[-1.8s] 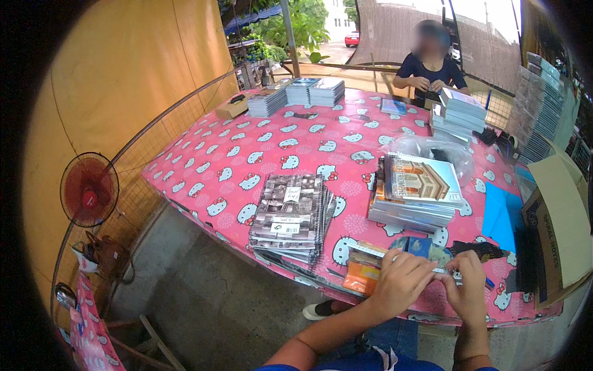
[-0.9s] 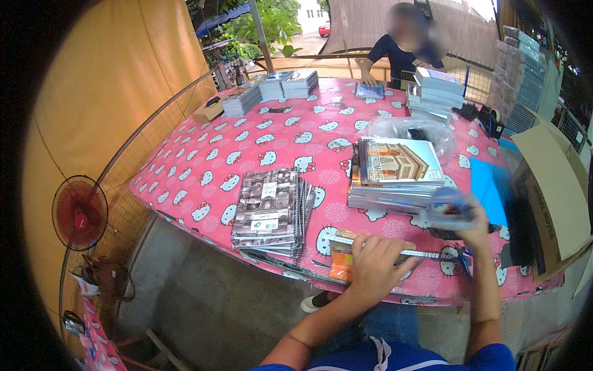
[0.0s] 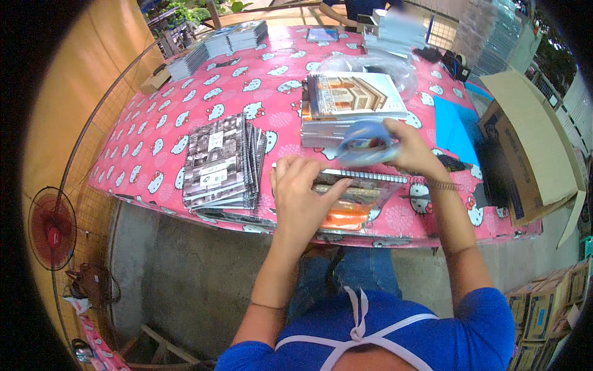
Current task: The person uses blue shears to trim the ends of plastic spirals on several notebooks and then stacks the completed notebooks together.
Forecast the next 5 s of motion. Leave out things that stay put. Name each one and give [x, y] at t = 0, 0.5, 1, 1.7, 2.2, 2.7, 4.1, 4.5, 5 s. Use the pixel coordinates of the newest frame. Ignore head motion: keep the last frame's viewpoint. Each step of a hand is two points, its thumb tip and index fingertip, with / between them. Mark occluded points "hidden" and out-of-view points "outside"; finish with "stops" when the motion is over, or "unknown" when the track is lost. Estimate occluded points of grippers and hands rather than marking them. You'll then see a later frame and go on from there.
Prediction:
spiral notebook with Arc de Triomphe cover: [341, 185] [341, 181] [349, 180] [305, 165] [311, 174] [300, 151] [215, 159] stops
spiral notebook with Arc de Triomphe cover: [357, 95] [357, 95] [357, 95] [357, 95] [357, 95] [357, 95] [359, 87] [363, 89] [336, 66]
blue and green rubber slipper: [368, 146] [369, 128] [360, 122] [362, 167] stops
blue-handled shears: [446, 198] [446, 198] [446, 198] [436, 198] [375, 225] [395, 211] [440, 201] stops
black plastic spiral coil: [398, 180] [370, 170] [354, 169] [333, 159] [351, 174] [303, 147] [248, 154] stops
left hand: [339, 187]/[324, 170] [320, 177]/[297, 162] [299, 174]/[283, 154] [296, 227]/[280, 231] [342, 207]/[335, 199] [277, 177]/[263, 186] unknown
right hand: [381, 163]/[373, 138] [358, 156]/[349, 126] [341, 162]/[331, 128] [429, 205]/[441, 186] [371, 238]/[375, 208] [393, 219]/[388, 195] [331, 111]/[311, 109] [332, 109]/[319, 107] [354, 82]/[349, 66]

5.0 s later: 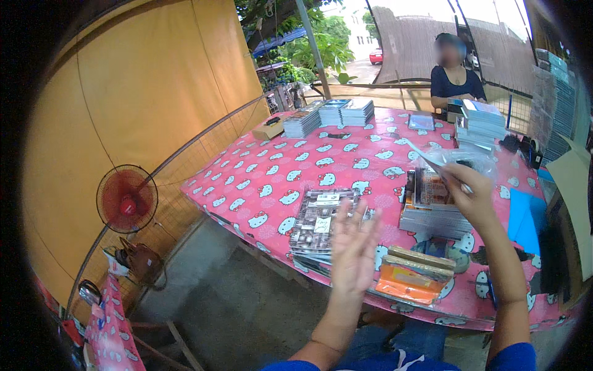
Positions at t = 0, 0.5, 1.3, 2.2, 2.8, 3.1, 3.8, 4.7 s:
spiral notebook with Arc de Triomphe cover: [437, 167] [458, 267] [424, 258] [436, 250] [427, 253] stops
black plastic spiral coil: hidden hidden hidden hidden [537, 244] [533, 245] [479, 270] [475, 266]
left hand: [365, 226]/[348, 202] [412, 257]/[414, 248] [405, 255]/[375, 231] [423, 256]/[395, 225] [452, 269]/[453, 257] [455, 268]/[454, 259] [456, 274]/[452, 265] [455, 269]/[452, 259]
right hand: [449, 181]/[446, 168] [472, 273]/[479, 272] [443, 304]/[458, 268] [540, 255]/[544, 249] [541, 250]/[542, 245] [531, 245]/[530, 237] [468, 276]/[468, 265] [471, 266]/[471, 255]

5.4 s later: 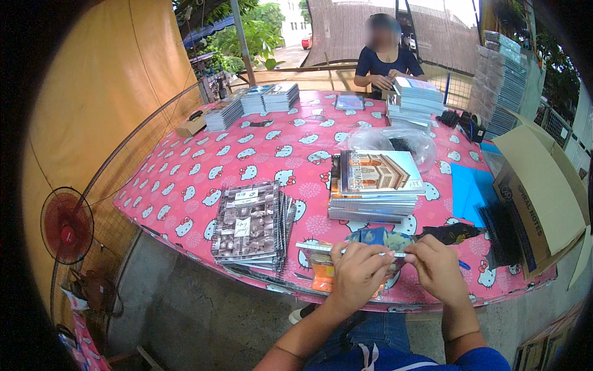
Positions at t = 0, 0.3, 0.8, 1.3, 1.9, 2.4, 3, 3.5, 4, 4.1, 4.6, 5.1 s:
spiral notebook with Arc de Triomphe cover: [352, 253] [352, 258] [353, 258] [355, 253] [359, 253] [359, 251] [367, 251] [362, 253] [338, 252] [342, 250] [340, 250] [231, 201]
blue and green rubber slipper: [381, 238] [381, 238] [440, 209] [447, 222] [386, 219] [387, 208] [350, 216] [375, 229] [374, 236] stops
blue-handled shears: [463, 265] [463, 265] [463, 265] [463, 265] [463, 265] [463, 265] [463, 265] [463, 265] [439, 266] [438, 269] [381, 304] [437, 263]
black plastic spiral coil: [412, 257] [423, 262] [429, 262] [418, 256] [388, 247] [383, 245] [372, 241] [365, 242] [371, 260] [375, 256] [374, 260] [247, 171]
left hand: [388, 262]/[390, 258] [384, 269]/[385, 262] [380, 264]/[368, 252] [379, 260]/[365, 223] [351, 251]/[333, 238] [343, 249]/[322, 233] [327, 242]/[309, 223] [329, 236]/[321, 228] [360, 283]/[356, 277] [362, 286]/[355, 280] [356, 287]/[358, 282] [157, 151]/[149, 147]
right hand: [408, 259]/[412, 249] [410, 243]/[407, 230] [414, 235]/[414, 212] [409, 233]/[408, 212] [391, 233]/[386, 211] [382, 234]/[375, 210] [364, 229]/[354, 204] [395, 253]/[399, 240] [440, 269]/[448, 252] [436, 273]/[443, 256] [384, 316]/[377, 295] [443, 263]/[448, 252]

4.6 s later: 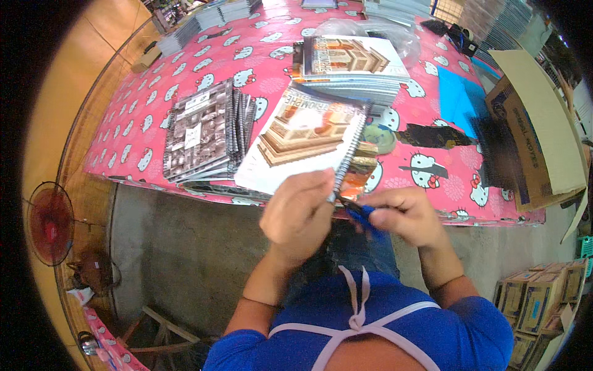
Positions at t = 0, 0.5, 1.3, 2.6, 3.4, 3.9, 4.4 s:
spiral notebook with Arc de Triomphe cover: [304, 141] [163, 100] [191, 121] [182, 125] [182, 126] [185, 120] [189, 123]
blue-handled shears: [359, 213] [432, 166] [295, 72] [183, 101] [186, 96] [228, 72] [435, 164]
black plastic spiral coil: [350, 153] [179, 60] [225, 102] [217, 102] [218, 104] [225, 100] [225, 113]
left hand: [328, 189]/[330, 183] [72, 79]/[67, 80] [221, 122]/[221, 103] [228, 123]/[230, 99] [227, 123]/[229, 100] [233, 125]/[232, 101] [216, 132]/[218, 110]
right hand: [367, 229]/[356, 201] [432, 170]/[438, 158] [342, 85]/[338, 64] [225, 86]/[235, 67] [232, 78]/[234, 66] [295, 78]/[292, 64] [440, 172]/[447, 159]

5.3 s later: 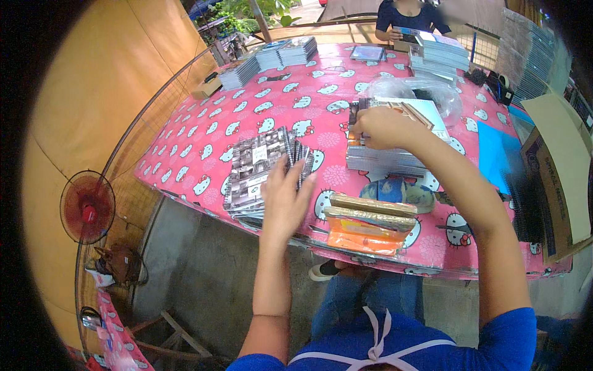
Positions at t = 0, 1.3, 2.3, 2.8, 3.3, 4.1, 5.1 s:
spiral notebook with Arc de Triomphe cover: [408, 118] [398, 145] [375, 210] [376, 209] [375, 206] stops
black plastic spiral coil: hidden hidden hidden [510, 180] [497, 175] [446, 216] [444, 203]
left hand: [313, 182]/[301, 165] [344, 151]/[319, 127] [343, 202]/[309, 176] [364, 200]/[326, 161] [422, 215]/[418, 180] [421, 219]/[414, 207] [416, 206]/[407, 195]
right hand: [372, 140]/[359, 136] [470, 157]/[473, 131] [457, 215]/[466, 192] [509, 177]/[514, 174] [493, 168]/[501, 170] [439, 220]/[438, 210] [438, 204]/[440, 185]

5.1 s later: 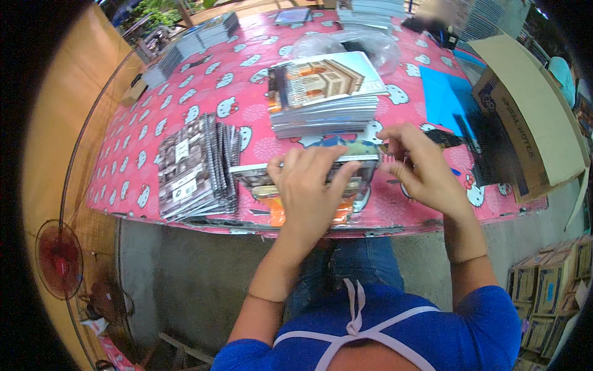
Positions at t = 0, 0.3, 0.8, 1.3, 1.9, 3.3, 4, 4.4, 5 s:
spiral notebook with Arc de Triomphe cover: [306, 174] [306, 177] [305, 188] [307, 178] [299, 181] [300, 175] [302, 180] [301, 182] [317, 178]
blue and green rubber slipper: [345, 147] [345, 147] [345, 147] [425, 152] [386, 129] [323, 155] [350, 135] [338, 131] [353, 105]
black plastic spiral coil: [389, 160] [383, 167] [399, 185] [398, 183] [391, 174] [354, 160] [395, 170] [367, 170] [341, 164]
left hand: [356, 168]/[343, 157] [353, 177]/[344, 164] [354, 196]/[350, 179] [350, 185]/[333, 173] [321, 183]/[300, 170] [321, 173]/[304, 160] [319, 182]/[299, 168] [296, 175]/[264, 158] [275, 175]/[241, 152]
right hand: [383, 162]/[381, 140] [384, 175]/[384, 158] [379, 158]/[373, 141] [394, 154]/[388, 128] [375, 151]/[366, 114] [347, 165]/[346, 155] [360, 146]/[350, 122] [341, 154]/[324, 127] [335, 146]/[317, 121]

